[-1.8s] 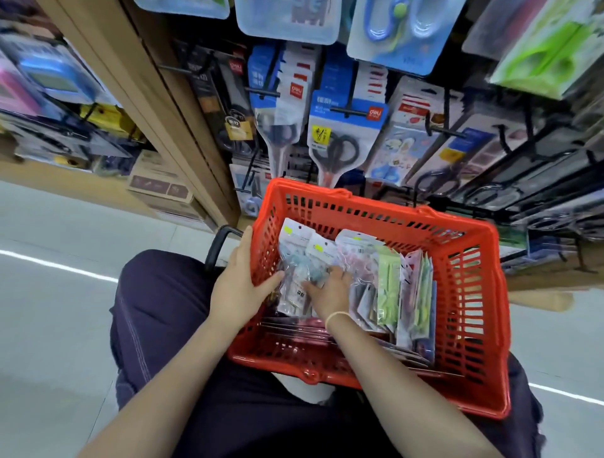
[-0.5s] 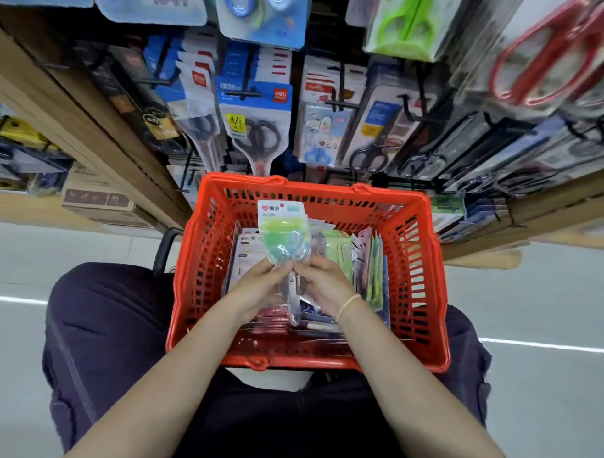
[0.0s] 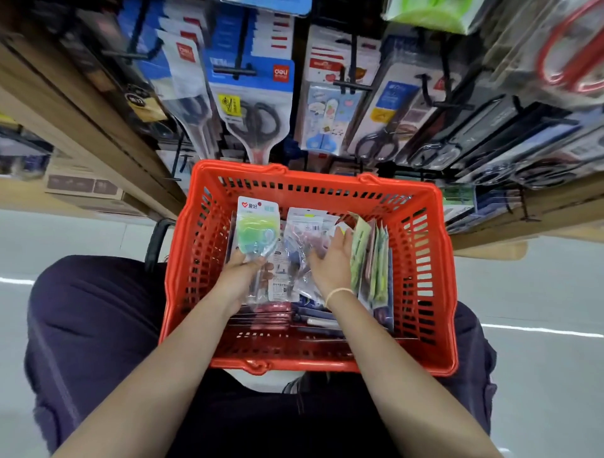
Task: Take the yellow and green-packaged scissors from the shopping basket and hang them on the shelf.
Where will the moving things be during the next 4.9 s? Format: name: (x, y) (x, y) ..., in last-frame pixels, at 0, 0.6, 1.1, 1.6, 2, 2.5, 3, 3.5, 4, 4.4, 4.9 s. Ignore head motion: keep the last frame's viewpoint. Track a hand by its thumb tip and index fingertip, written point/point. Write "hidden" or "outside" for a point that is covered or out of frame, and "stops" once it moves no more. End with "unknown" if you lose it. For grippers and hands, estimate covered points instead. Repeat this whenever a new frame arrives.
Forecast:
pink scissors in green-topped pack: (306, 247) (314, 250) (292, 249) (295, 255) (299, 250) (346, 222) (347, 142) (332, 108) (264, 126) (258, 37) hidden
pink scissors in green-topped pack: hidden hidden hidden hidden (294, 211) (328, 179) (302, 59) (256, 26) outside outside hidden
blue scissors in green-topped pack: (256, 241) (255, 239) (244, 236) (249, 232) (257, 230) (265, 210) (248, 173) (203, 149) (187, 99) (54, 34) hidden
left hand: (262, 260)/(263, 254) (263, 260)/(265, 254) (254, 256)/(254, 245) (267, 245)/(264, 239) (273, 247)/(275, 242) (271, 214)/(277, 207) (324, 181)/(328, 174) (264, 148)/(272, 128) (269, 102)/(285, 100) (277, 78)/(286, 59) unknown
right hand: (313, 248)/(340, 229) (327, 244)/(342, 236) (306, 236)/(314, 233) (279, 251)/(292, 239) (280, 245)/(291, 242) (334, 201)/(334, 201) (354, 125)/(349, 108) (299, 165)/(334, 119) (279, 191)/(271, 121) (322, 53)/(362, 40) unknown

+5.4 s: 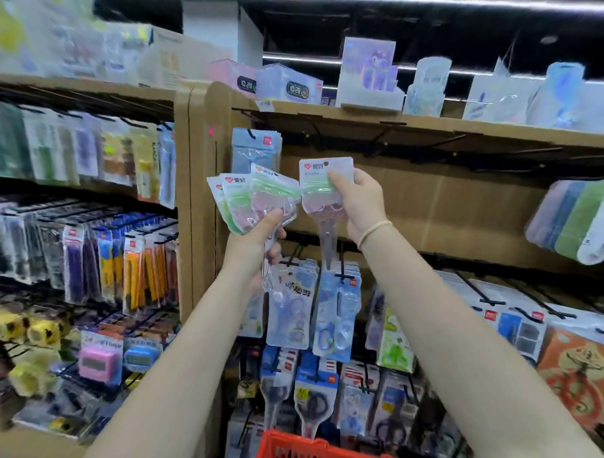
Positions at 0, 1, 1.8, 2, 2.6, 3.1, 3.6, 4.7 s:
pink scissors in green-topped pack: (327, 198) (307, 174) hidden hidden hidden hidden hidden hidden
pink scissors in green-topped pack: (272, 204) (264, 196) (309, 183) (308, 173) (307, 177) (308, 162) hidden hidden
pink scissors in green-topped pack: (243, 208) (232, 201) (261, 216) (261, 210) (262, 209) (280, 198) (311, 177) (308, 173)
blue scissors in green-topped pack: (225, 208) (211, 205) (236, 209) (234, 199) (229, 198) (243, 195) (283, 194) (278, 193)
left hand: (279, 212)/(278, 217) (265, 212)/(266, 206) (259, 203)/(273, 220) (261, 203)/(275, 210) (263, 203)/(262, 203) (278, 199)/(276, 203) (290, 205)/(289, 203) (270, 203)/(265, 197)
right hand: (331, 176)/(330, 175) (314, 143)/(310, 153) (319, 157)/(318, 156) (319, 140)/(315, 143) (314, 143)/(310, 148) (297, 158)/(302, 187) (315, 151)/(316, 148) (323, 141)/(325, 160)

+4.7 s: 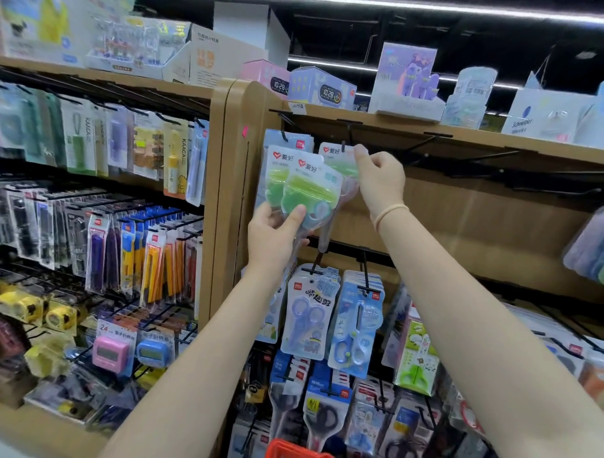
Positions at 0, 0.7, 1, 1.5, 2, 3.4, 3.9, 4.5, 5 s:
blue scissors in green-topped pack: (310, 198) (333, 181) (334, 179) (339, 176) (345, 177) hidden hidden hidden hidden
blue scissors in green-topped pack: (277, 184) (281, 201) (284, 194) (300, 190) (314, 189) (335, 181) (337, 181) hidden hidden
left hand: (300, 208)/(295, 201) (281, 211)/(284, 212) (284, 207)/(286, 204) (297, 205)/(300, 201) (310, 207)/(312, 206) (333, 190)/(308, 158) (327, 195)/(319, 170) outside outside
right hand: (360, 147)/(359, 167) (337, 145)/(342, 151) (344, 142)/(345, 149) (353, 136)/(350, 150) (354, 146)/(356, 157) (356, 154)/(366, 140) (348, 189)/(359, 160) outside outside

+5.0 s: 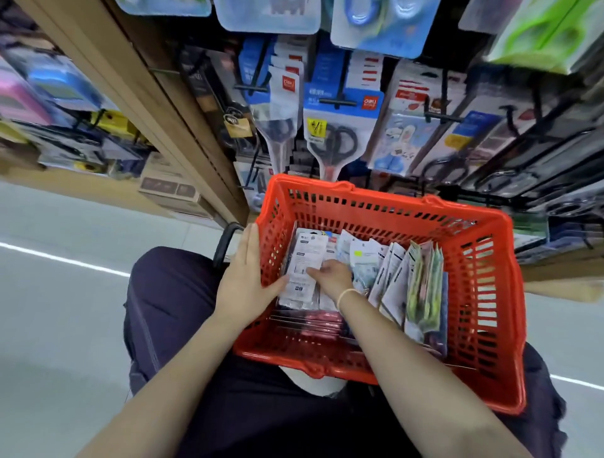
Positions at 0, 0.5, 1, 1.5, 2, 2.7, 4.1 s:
scissors in yellow packet: (305, 266) (323, 274) (311, 269) (302, 268) (300, 261) (305, 254) (412, 185)
left hand: (287, 275)/(252, 222) (286, 273)/(252, 224) (285, 270)/(251, 222) (286, 270)/(252, 222) (287, 267)/(250, 219) (286, 268)/(251, 220) (487, 251)/(384, 125)
right hand: (306, 269)/(315, 275) (319, 280)/(333, 277) (317, 278)/(343, 275) (306, 282)/(327, 269) (297, 271)/(310, 268) (295, 274)/(306, 254) (426, 209)/(408, 180)

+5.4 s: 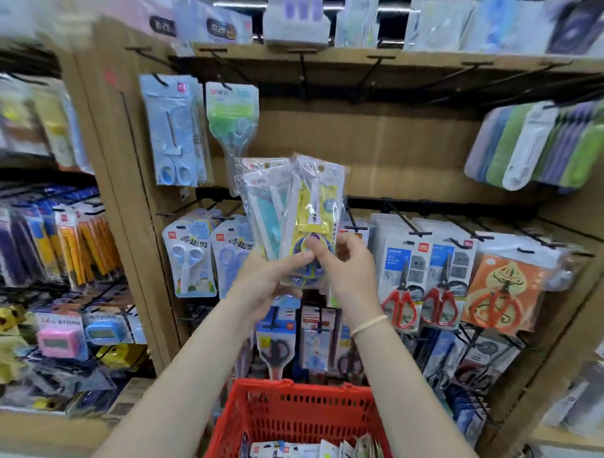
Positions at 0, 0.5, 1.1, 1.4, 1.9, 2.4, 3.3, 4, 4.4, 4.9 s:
scissors in yellow packet: (314, 219) (314, 151) (304, 133) (302, 126) (302, 126) (302, 126) (302, 126) hidden hidden hidden
scissors in yellow packet: hidden (263, 167) (255, 168) (265, 167) (298, 154) (304, 129) (299, 132) hidden hidden hidden
scissors in teal packet: (269, 212) (214, 153) (202, 158) (208, 157) (228, 160) (225, 162) (255, 165) (303, 132) stops
scissors in yellow packet: hidden hidden hidden hidden hidden hidden hidden (248, 162) (245, 162) (266, 154)
left hand: (311, 257)/(307, 246) (262, 190)/(252, 178) (252, 184)/(250, 182) (266, 180)/(256, 180) (258, 174)/(257, 169) (250, 178)/(241, 173) (260, 173)/(257, 169) (251, 176)/(254, 180) (247, 176)/(250, 176) (267, 171)/(274, 171)
right hand: (305, 237)/(327, 252) (306, 169)/(315, 181) (308, 143)/(317, 154) (299, 167)/(314, 184) (297, 177)/(307, 185) (307, 152)/(312, 157) (306, 171)/(319, 183) (308, 152)/(309, 150) (305, 141)/(305, 143) (293, 174)/(294, 191)

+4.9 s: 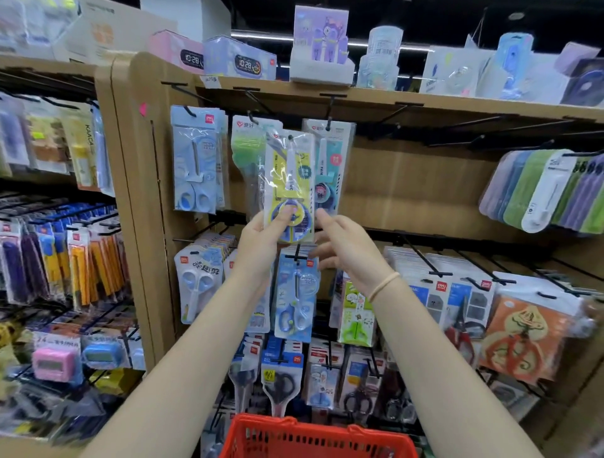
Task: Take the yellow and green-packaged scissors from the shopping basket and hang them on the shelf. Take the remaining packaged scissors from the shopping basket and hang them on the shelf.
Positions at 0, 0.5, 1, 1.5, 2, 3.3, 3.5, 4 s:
scissors in yellow packet: (289, 187) (329, 160) (327, 164) (324, 167) (321, 191) hidden hidden hidden
left hand: (291, 205)/(297, 206) (319, 184)/(322, 192) (317, 187)/(316, 188) (317, 191)/(307, 162) (263, 380)/(255, 366) outside stops
right hand: (317, 210)/(315, 225) (337, 182)/(334, 189) (335, 183)/(354, 165) (326, 197)/(338, 166) (296, 358)/(297, 349) outside outside outside

